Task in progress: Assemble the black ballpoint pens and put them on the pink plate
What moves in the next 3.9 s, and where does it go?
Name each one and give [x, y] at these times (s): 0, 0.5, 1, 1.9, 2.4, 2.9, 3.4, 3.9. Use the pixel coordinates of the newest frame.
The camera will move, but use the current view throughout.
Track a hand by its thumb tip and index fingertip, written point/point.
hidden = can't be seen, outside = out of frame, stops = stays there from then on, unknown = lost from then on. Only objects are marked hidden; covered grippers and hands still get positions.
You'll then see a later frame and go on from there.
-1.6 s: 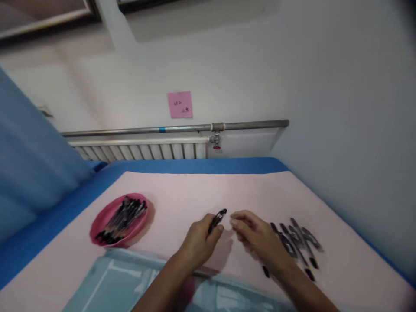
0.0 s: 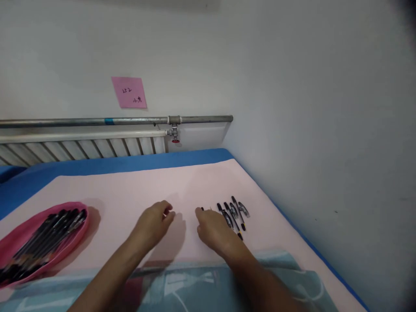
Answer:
clear pen barrel with black ends: [203, 211] [203, 211] [195, 220] [179, 239] [185, 229] [184, 229] [182, 229] [176, 224]
black ink refill: hidden hidden hidden hidden [207, 196] [205, 196] [204, 197] [182, 203]
left hand: [173, 211]/[173, 210] [180, 218]/[183, 220] [183, 221]/[186, 224] [189, 221]/[189, 231] [192, 228]/[195, 228] [192, 227]/[195, 227] [190, 225]/[194, 226] [182, 218]/[186, 219]
right hand: [206, 223]/[199, 220] [217, 208]/[214, 209] [205, 222]/[201, 216] [211, 218]/[205, 214] [215, 188]/[218, 185] [213, 189]/[216, 186] [214, 190]/[217, 190] [196, 201]/[194, 199]

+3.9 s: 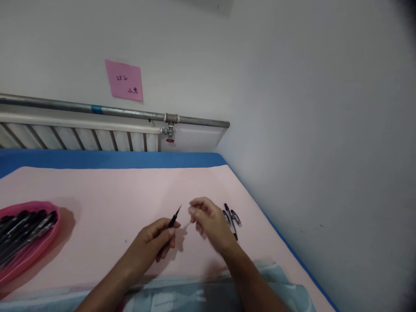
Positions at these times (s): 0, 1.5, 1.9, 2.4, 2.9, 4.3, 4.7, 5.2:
clear pen barrel with black ends: [167, 233] [167, 230] [171, 232] [171, 232] [170, 229] outside outside outside
black ink refill: [177, 211] [176, 217] [181, 222] hidden hidden hidden hidden hidden
small metal pen tip cone: hidden [184, 209] [185, 214] [179, 222] [174, 224] hidden hidden hidden
left hand: [176, 228]/[179, 228] [173, 224]/[176, 230] [176, 229]/[177, 239] [177, 229]/[178, 238] [174, 227]/[177, 236] outside outside outside
right hand: [191, 209]/[190, 207] [188, 210]/[183, 210] [191, 214]/[185, 212] [183, 219]/[183, 217] [177, 217]/[179, 222] outside/[186, 305] outside outside

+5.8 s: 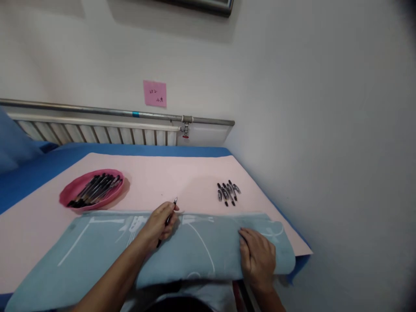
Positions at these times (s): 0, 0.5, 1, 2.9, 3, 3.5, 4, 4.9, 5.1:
clear pen barrel with black ends: [167, 223] [163, 223] hidden [197, 221] [200, 208] [188, 190] [185, 188] [189, 180] [189, 180]
left hand: [175, 205]/[177, 212] [171, 209]/[174, 215] outside [211, 215]/[206, 218] [215, 201]/[211, 204] [195, 178]/[197, 183] [193, 180]/[192, 183] [191, 181]/[194, 184] [190, 183]/[192, 182]
right hand: [243, 243]/[239, 234] [241, 243]/[237, 236] [240, 243]/[237, 237] [242, 223]/[238, 221] [228, 202]/[223, 202] [200, 170]/[197, 171] [194, 175]/[191, 173] [194, 172]/[196, 178] [193, 172]/[195, 179]

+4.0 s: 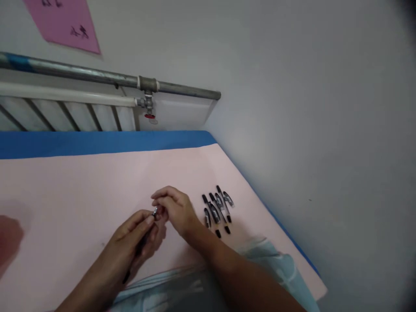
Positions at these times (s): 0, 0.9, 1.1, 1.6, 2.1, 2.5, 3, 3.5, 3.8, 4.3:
clear pen barrel with black ends: [142, 242] [151, 219] [151, 218] outside hidden hidden hidden hidden hidden hidden
small metal pen tip cone: [156, 211] [159, 211] [158, 211] outside hidden hidden hidden hidden hidden hidden
left hand: [159, 217]/[159, 219] [155, 222]/[161, 220] [153, 225]/[159, 214] outside outside [159, 235]/[161, 223] [157, 240]/[160, 231] [182, 236]/[186, 232] [177, 234]/[179, 233] [175, 236]/[178, 233]
right hand: [162, 201]/[155, 198] [158, 203]/[164, 213] [157, 201]/[163, 212] [184, 187]/[180, 188] [219, 180]/[212, 181] [232, 199]/[229, 197] [225, 199]/[221, 202] [204, 220]/[199, 217] [200, 228]/[193, 223] [211, 218]/[205, 217]

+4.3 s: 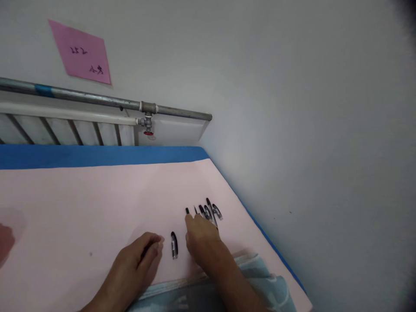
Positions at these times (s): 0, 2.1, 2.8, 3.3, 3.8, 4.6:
black and clear pen cap: [174, 245] [174, 245] [174, 245] [170, 235] [167, 233] [161, 221]
clear pen barrel with black ends: [188, 212] [155, 222] [187, 216] stops
left hand: [160, 243]/[163, 242] [156, 228]/[158, 230] unknown

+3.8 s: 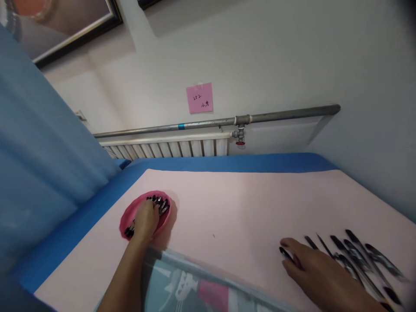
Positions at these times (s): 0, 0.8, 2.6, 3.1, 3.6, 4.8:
black and clear pen cap: [287, 255] [292, 237] hidden hidden hidden hidden
clear pen barrel with black ends: [312, 245] [312, 245] [312, 245] [282, 252] [270, 253] [295, 256]
black ink refill: [327, 250] [327, 250] [327, 250] [327, 250] hidden [356, 236]
left hand: [156, 203]/[155, 205] [263, 262]/[264, 265] unknown
right hand: [288, 256]/[280, 248] [293, 236]/[290, 229] [339, 272]/[320, 257] [295, 250]/[290, 246] [332, 249]/[320, 239] [388, 226]/[396, 223]

